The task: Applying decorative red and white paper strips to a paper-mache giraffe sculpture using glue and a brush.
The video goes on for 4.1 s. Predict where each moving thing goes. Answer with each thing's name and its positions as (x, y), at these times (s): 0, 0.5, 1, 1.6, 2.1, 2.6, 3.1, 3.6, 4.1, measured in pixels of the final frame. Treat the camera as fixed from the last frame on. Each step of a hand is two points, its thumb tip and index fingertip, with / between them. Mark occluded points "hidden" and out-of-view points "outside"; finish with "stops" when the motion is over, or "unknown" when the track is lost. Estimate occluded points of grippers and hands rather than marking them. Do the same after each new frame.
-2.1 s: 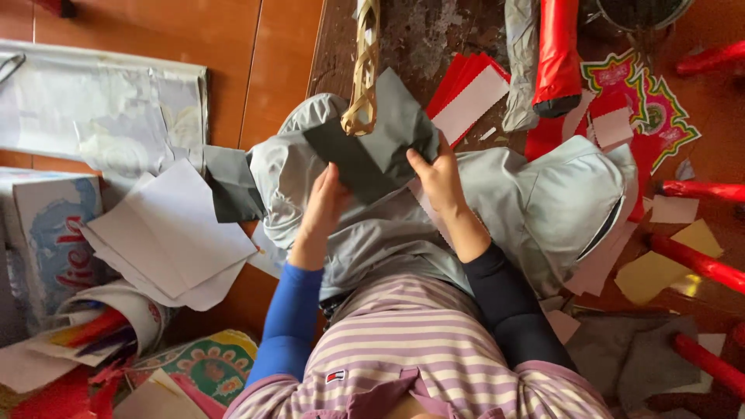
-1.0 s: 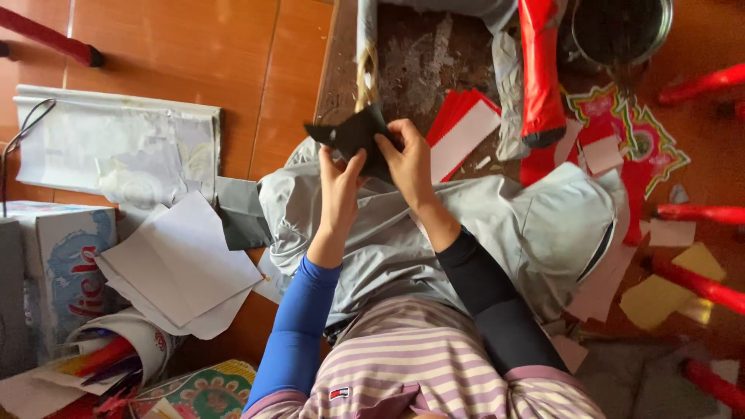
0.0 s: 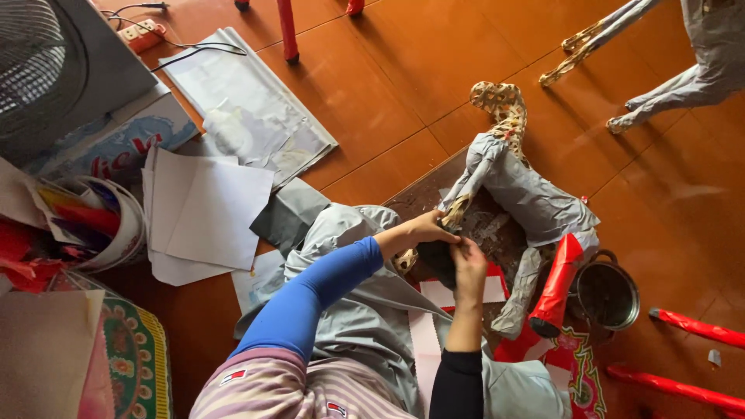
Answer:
dark gray paper sheet: (438, 250) (456, 255) (445, 248) (436, 251) (451, 245) (470, 248) (475, 250) (478, 256) (474, 263)
long red and white paper strip: (425, 349) (425, 349) (425, 349) (425, 349) (425, 349) (429, 381) (437, 359) (657, 336) (579, 332)
left hand: (457, 241)/(450, 218) (464, 241)/(455, 238) (469, 226)/(463, 245) (452, 211)/(466, 235) (473, 243)/(471, 240) (487, 245)/(491, 243) (485, 250)/(490, 245) (486, 254)/(494, 248) (482, 260)/(490, 252)
right hand: (457, 246)/(458, 238) (457, 251)/(440, 234) (480, 227)/(489, 219) (442, 205)/(468, 184) (510, 259)/(517, 254) (458, 343)/(466, 351) (487, 344)/(490, 348) (701, 337)/(704, 344) (636, 305)/(639, 297)

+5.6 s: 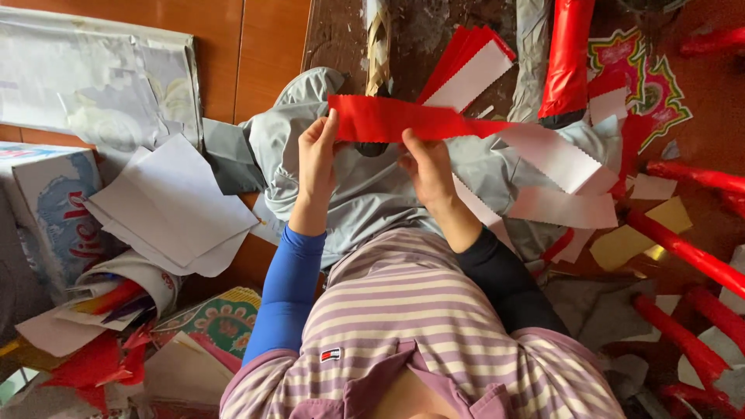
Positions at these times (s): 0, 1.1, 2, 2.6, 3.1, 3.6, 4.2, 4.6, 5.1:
long red and white paper strip: (448, 122) (460, 120) (432, 119) (390, 92) (350, 12) (377, 91) (380, 93) (342, 100) (364, 30)
left hand: (336, 115)/(346, 124) (386, 122)/(364, 93) (363, 118)/(328, 80) (333, 124)/(348, 138) (379, 74)/(379, 44) (364, 101)/(353, 93) (363, 108)/(350, 88) (362, 108)/(314, 62) (408, 55)/(429, 5)
right hand: (412, 134)/(408, 137) (396, 129)/(388, 124) (360, 87)/(354, 84) (353, 89)/(342, 78) (347, 91)/(348, 82) (373, 92)/(368, 90) (359, 87)/(359, 84) (347, 85)/(342, 79) (359, 83)/(375, 49)

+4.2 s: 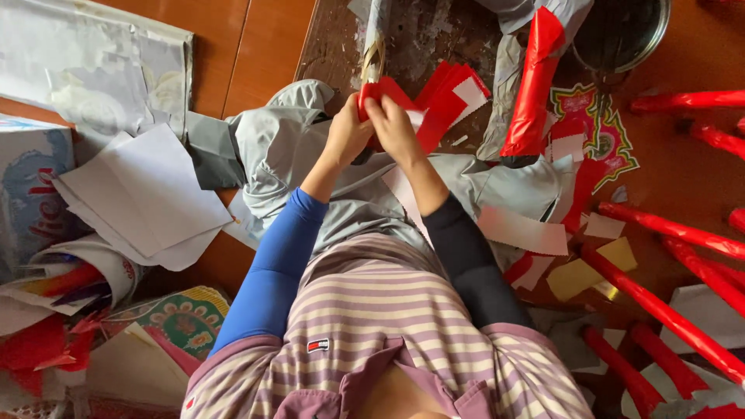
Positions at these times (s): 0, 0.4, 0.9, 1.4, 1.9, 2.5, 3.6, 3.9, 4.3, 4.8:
long red and white paper strip: (402, 102) (368, 103) (400, 40) (402, 80) (379, 90) (407, 4) (378, 78) (377, 55) (413, 38) (387, 45)
left hand: (377, 117)/(366, 97) (378, 115)/(340, 66) (429, 72)/(456, 28) (388, 95)/(368, 66) (400, 113)/(374, 62) (409, 16)/outside (407, 110)/(378, 44) (381, 46)/outside (420, 40)/outside (400, 49)/(378, 29)
right hand: (377, 96)/(377, 94) (366, 92)/(361, 87) (379, 91)/(397, 63) (398, 99)/(392, 106) (384, 54)/(373, 67) (376, 76)/(418, 43) (394, 49)/(383, 56) (395, 49)/(394, 37) (409, 54)/(408, 53) (410, 46)/(400, 49)

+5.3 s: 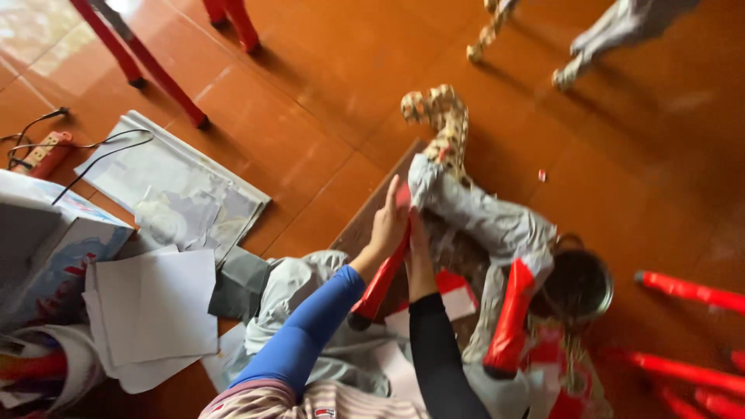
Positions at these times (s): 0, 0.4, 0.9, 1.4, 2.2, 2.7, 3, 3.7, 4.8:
long red and white paper strip: (390, 250) (373, 283) (367, 296) (368, 290) (369, 280) (393, 264) (398, 265) (394, 259) (411, 250)
thin glue brush: (573, 320) (565, 307) (557, 293) (528, 307) (543, 287) (449, 248) (436, 239) (588, 288) hidden
left hand: (416, 212)/(395, 178) (403, 219)/(386, 188) (407, 218)/(412, 213) (407, 218)/(410, 214) (408, 214)/(411, 209) (409, 223)/(420, 203) (416, 221)/(425, 199) (413, 218)/(422, 192) (413, 230)/(407, 222)
right hand: (415, 207)/(405, 200) (505, 258)/(507, 252) (549, 310)/(554, 305) (541, 332)/(546, 322) (551, 316)/(545, 315) (468, 276)/(471, 270) (457, 267)/(459, 260) (591, 313)/(596, 305) (426, 236)/(422, 237)

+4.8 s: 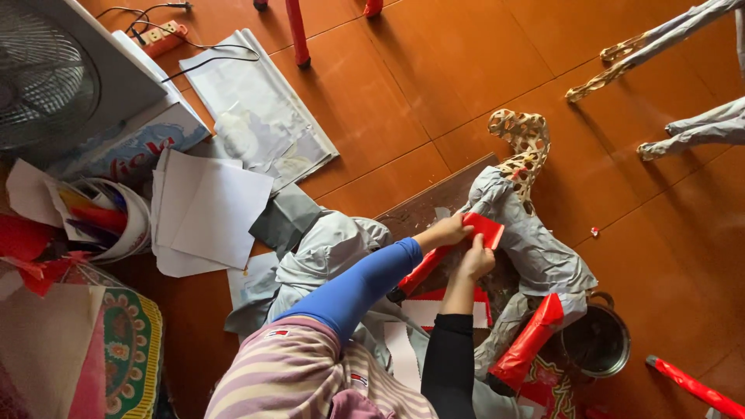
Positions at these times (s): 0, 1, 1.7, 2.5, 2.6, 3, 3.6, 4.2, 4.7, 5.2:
paper-mache giraffe sculpture: (530, 244) (532, 249) (546, 241) (577, 164) (549, 175) (559, 149) (544, 162) stops
dark gray paper sheet: (285, 220) (285, 220) (285, 220) (285, 220) (285, 220) (285, 220) (285, 220) (285, 220) (342, 171) (376, 165)
long red and white paper strip: (460, 239) (446, 263) (471, 251) (483, 240) stops
left hand: (472, 221)/(468, 211) (443, 255)/(434, 217) (430, 243)/(425, 226) (490, 228)/(506, 208) (501, 227)/(509, 209) (493, 237)/(497, 223) (452, 181)/(453, 178) (296, 177)/(291, 172) (354, 196)/(345, 180) (364, 173)/(361, 172)
right hand: (483, 231)/(478, 230) (486, 219)/(478, 213) (457, 256)/(458, 248) (527, 268)/(540, 257) (523, 279)/(531, 271) (517, 316)/(523, 309) (486, 317)/(487, 319) (384, 311)/(384, 309) (392, 297)/(394, 299) (395, 294)/(398, 288)

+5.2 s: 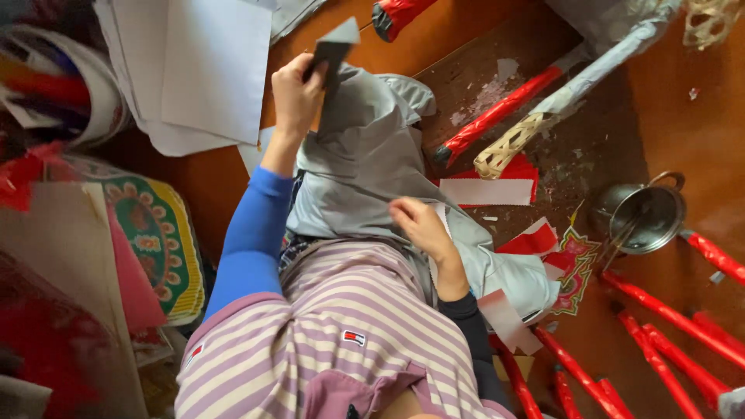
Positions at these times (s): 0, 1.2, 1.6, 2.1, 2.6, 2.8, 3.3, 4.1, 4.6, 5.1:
dark gray paper sheet: (331, 61) (461, 161) (464, 143) (493, 131) (495, 152) (495, 153) (501, 172) (506, 153) (488, 169) (498, 156)
left hand: (325, 65)/(322, 63) (458, 136)/(469, 149) (475, 128)/(489, 148) (495, 157)/(501, 152) (521, 151)/(520, 131) (532, 154)/(534, 128) (534, 166)/(536, 142) (525, 141)/(531, 137) (537, 143)/(547, 134) (531, 173)/(536, 157)
right hand: (391, 213)/(395, 205) (496, 182)/(535, 159) (488, 212)/(524, 181) (528, 162)/(533, 180) (527, 155)/(530, 163) (521, 147)/(521, 160) (505, 207)/(515, 190) (540, 142)/(583, 137) (541, 109)/(600, 105) (562, 217)/(564, 221)

